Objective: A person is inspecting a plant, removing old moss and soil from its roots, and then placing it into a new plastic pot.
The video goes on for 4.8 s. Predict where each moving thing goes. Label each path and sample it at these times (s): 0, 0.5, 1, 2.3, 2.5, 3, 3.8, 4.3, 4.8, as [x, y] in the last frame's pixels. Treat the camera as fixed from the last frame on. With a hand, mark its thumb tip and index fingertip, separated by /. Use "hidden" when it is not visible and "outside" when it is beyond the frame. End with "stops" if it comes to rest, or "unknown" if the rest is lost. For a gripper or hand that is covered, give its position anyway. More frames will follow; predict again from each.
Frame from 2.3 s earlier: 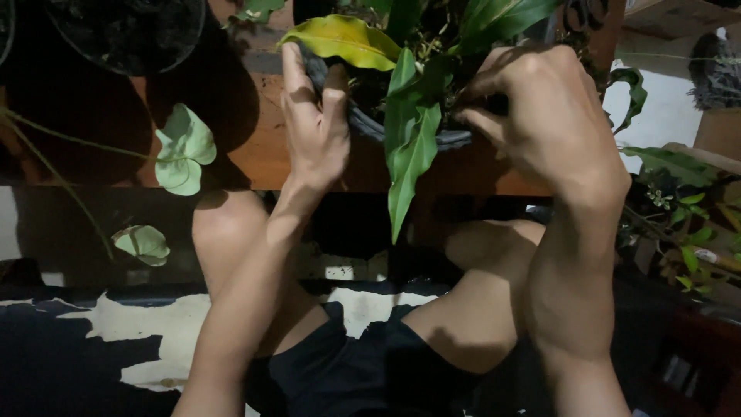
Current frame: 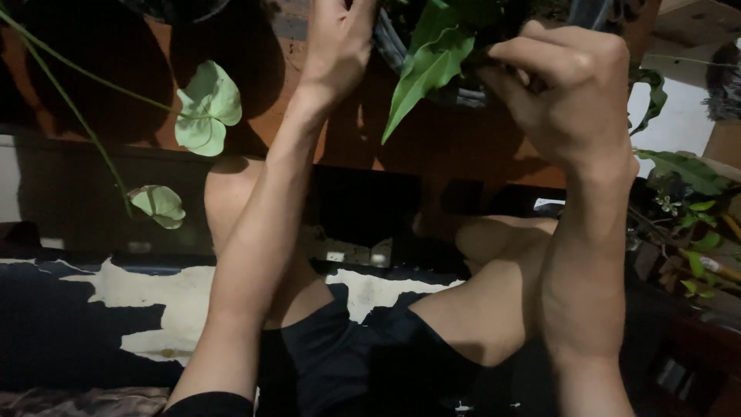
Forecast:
leafy plant in dark plastic pot: hidden hidden [484, 29] [473, 16] [469, 14] [477, 21] [470, 18] stops
right hand: [479, 61]/[490, 59] [447, 54]/[460, 68] [517, 45]/[538, 47] [461, 15]/[488, 55] [470, 16]/[493, 55] [551, 17]/[549, 20] [482, 4]/[518, 27] [514, 6]/[526, 12] [492, 8]/[510, 3]

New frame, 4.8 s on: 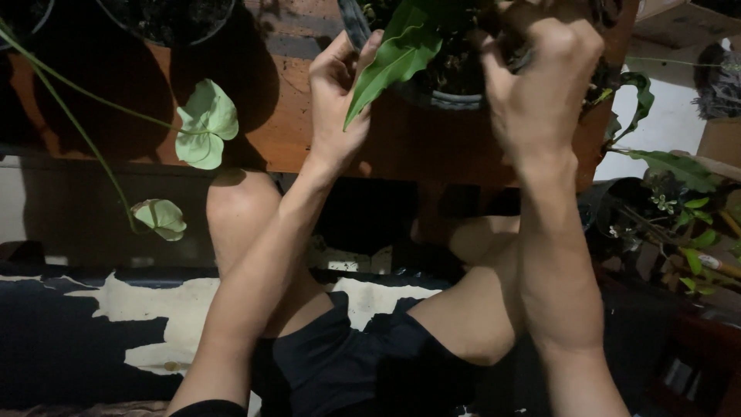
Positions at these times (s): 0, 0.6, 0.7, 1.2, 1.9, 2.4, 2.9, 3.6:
left hand: [379, 41]/[382, 69] [378, 40]/[384, 67] [378, 42]/[386, 66] [381, 43]/[392, 57] [377, 41]/[387, 63] [346, 23]/[355, 17] [375, 30]/outside [362, 1]/outside
right hand: [472, 24]/[489, 20] [490, 14]/[498, 29] [511, 7]/[517, 22] [478, 25]/[499, 29] [653, 2]/[645, 19] [606, 17]/[586, 26] [567, 6]/[575, 9] [515, 62]/[513, 70]

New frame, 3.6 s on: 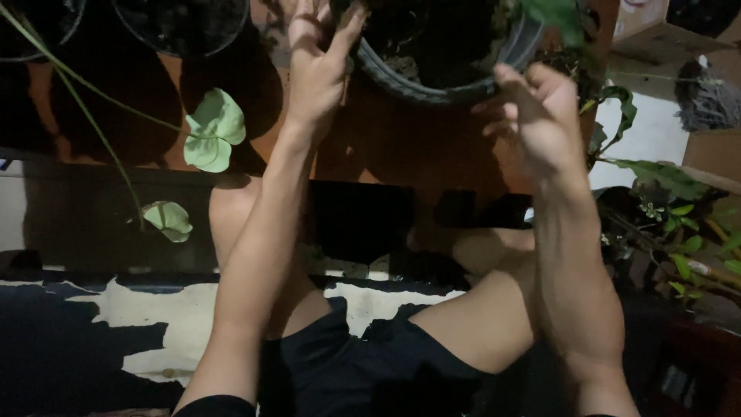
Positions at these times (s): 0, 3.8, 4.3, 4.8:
right hand: [497, 69]/[496, 77] [462, 1]/outside outside/[491, 3] outside

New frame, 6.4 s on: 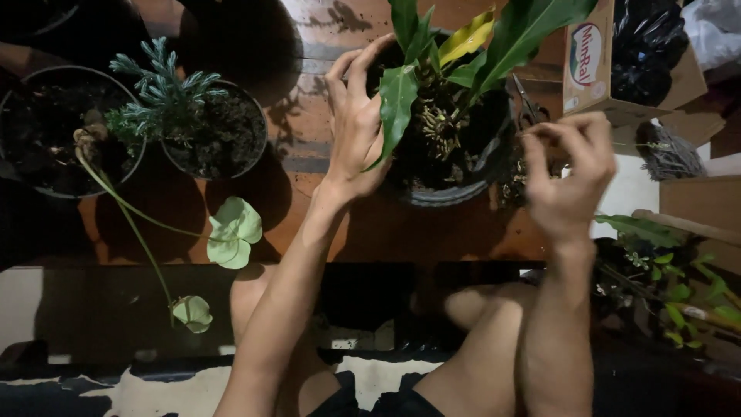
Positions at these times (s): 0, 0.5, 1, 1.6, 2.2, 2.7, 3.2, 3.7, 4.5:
left hand: [405, 95]/[415, 68] [405, 93]/[414, 67] [398, 97]/[412, 77] [399, 105]/[413, 83] [405, 103]/[418, 83] [402, 106]/[415, 84] [408, 103]/[414, 80] [406, 104]/[416, 84] [396, 102]/[413, 73]
right hand: [530, 131]/[534, 133] [473, 139]/[487, 135] [432, 136]/[441, 136] [446, 117]/[453, 107] [439, 126]/[443, 123] [538, 132]/[540, 130] [435, 123]/[441, 114] [436, 125]/[445, 125] [491, 139]/[501, 139]

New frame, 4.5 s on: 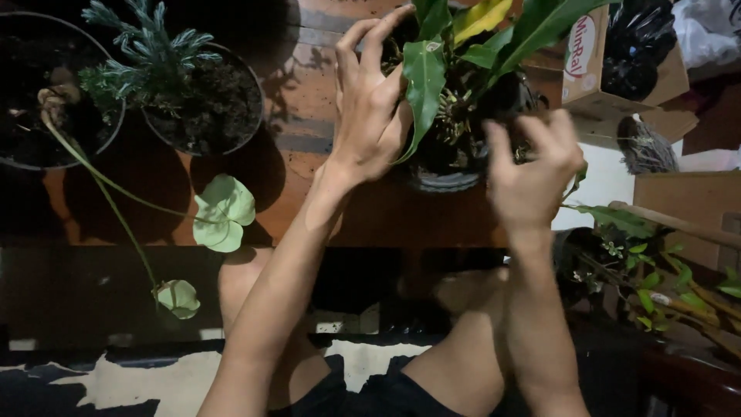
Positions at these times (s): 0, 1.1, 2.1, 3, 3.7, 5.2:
right hand: [502, 125]/[512, 125] [538, 117]/[540, 117] [471, 117]/[479, 115] [464, 117]/[476, 108] [479, 113]/[480, 115] [460, 108]/[466, 109]

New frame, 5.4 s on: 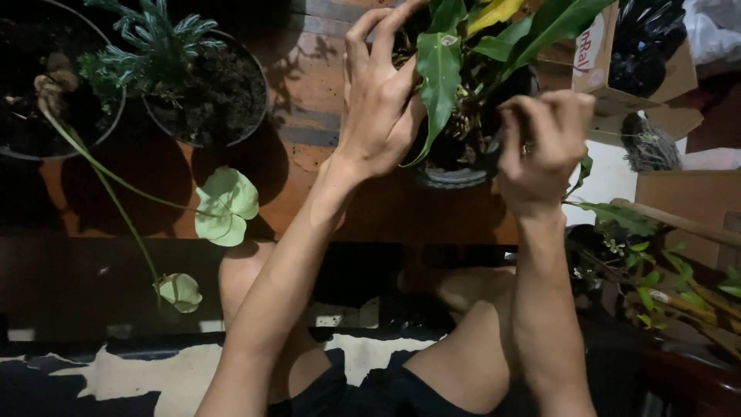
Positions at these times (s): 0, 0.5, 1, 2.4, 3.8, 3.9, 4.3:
right hand: [505, 107]/[513, 104] [463, 111]/[476, 112] [502, 107]/[507, 116] [459, 142]/[473, 138] [578, 115]/[575, 129] [568, 123]/[569, 102] [525, 111]/[541, 90]

